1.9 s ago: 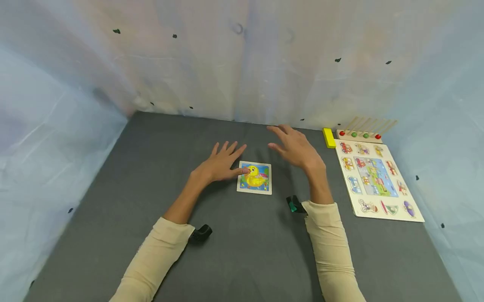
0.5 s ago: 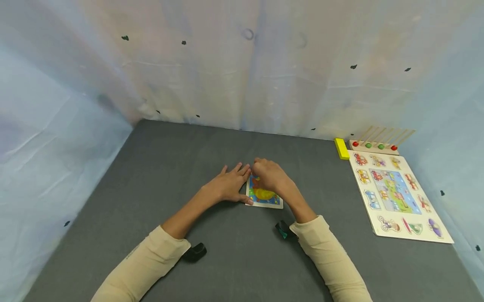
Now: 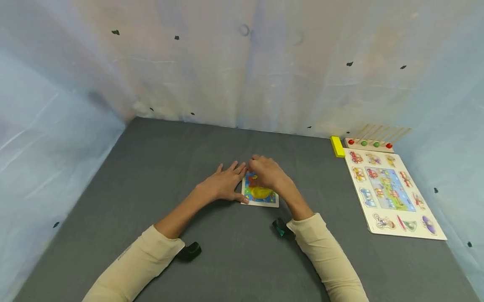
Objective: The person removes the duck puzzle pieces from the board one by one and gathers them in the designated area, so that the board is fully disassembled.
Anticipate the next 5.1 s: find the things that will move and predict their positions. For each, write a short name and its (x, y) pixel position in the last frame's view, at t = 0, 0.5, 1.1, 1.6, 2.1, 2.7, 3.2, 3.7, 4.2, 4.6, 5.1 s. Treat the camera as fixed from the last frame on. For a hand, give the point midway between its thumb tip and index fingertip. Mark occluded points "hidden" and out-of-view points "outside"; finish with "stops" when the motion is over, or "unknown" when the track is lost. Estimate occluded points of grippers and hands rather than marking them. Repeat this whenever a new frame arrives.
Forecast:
blue jigsaw corner piece with orange beak: (250, 177) (251, 176) (282, 157) (290, 169) stops
right hand: (246, 181) (245, 178) (281, 156) (288, 166) (288, 169) (282, 164) (261, 172) (254, 183) stops

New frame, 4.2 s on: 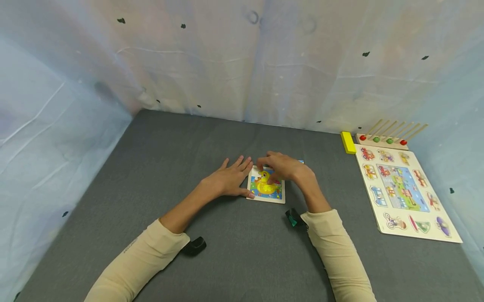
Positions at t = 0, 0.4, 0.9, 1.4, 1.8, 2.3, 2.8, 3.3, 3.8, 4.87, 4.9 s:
jigsaw piece with yellow duck head: (265, 174) (266, 174) (267, 172) (265, 169) (283, 154) (315, 157) (313, 165) stops
right hand: (262, 179) (261, 179) (262, 178) (260, 173) (279, 157) (313, 159) (311, 166) (309, 165) (303, 161) (273, 178) (273, 178)

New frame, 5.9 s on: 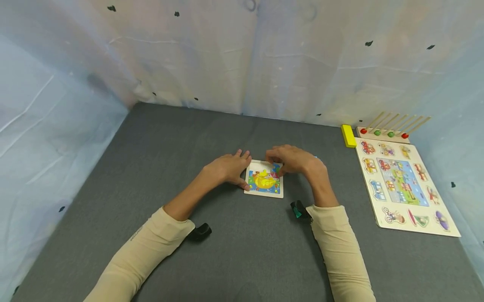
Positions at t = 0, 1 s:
blue and green jigsaw corner piece: (277, 168) (307, 153)
right hand: (271, 172) (302, 154)

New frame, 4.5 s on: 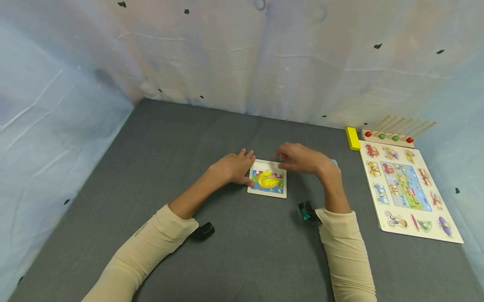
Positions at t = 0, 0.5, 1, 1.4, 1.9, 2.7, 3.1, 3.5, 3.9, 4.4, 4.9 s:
blue, orange and yellow jigsaw edge piece: (258, 176) (258, 176) (258, 176) (258, 174) (285, 163) (304, 173) stops
right hand: (274, 164) (257, 178) (258, 178) (257, 174) (284, 161) (302, 169) (301, 170) (301, 168) (291, 169) (267, 174) (264, 179)

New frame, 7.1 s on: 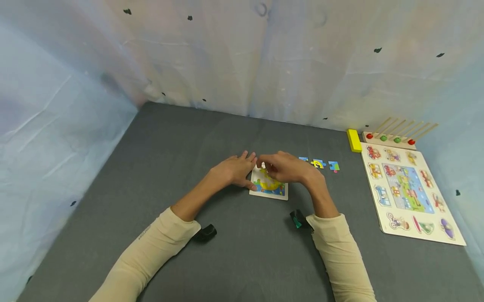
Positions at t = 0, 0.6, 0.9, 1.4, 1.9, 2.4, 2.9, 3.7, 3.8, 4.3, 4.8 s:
yellow duck body jigsaw piece: (267, 174) (282, 160) (303, 158) (322, 173) (322, 177) stops
right hand: (259, 170) (280, 157) (303, 157) (323, 175) (322, 178) (308, 168) (282, 177) (280, 182) (281, 182) (278, 177) (277, 175)

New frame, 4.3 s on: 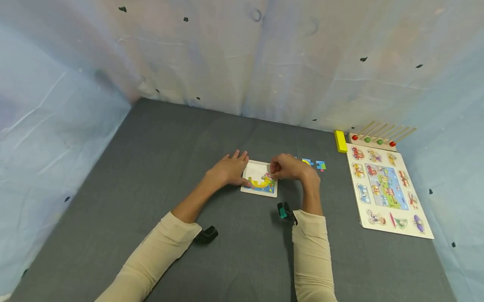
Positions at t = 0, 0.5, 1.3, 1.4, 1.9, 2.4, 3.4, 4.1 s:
pink and yellow jigsaw edge piece: (268, 178) (268, 175) (322, 173) (323, 175) stops
right hand: (269, 176) (268, 173) (322, 169) (325, 172) (323, 176) (320, 178) (322, 179) (315, 171)

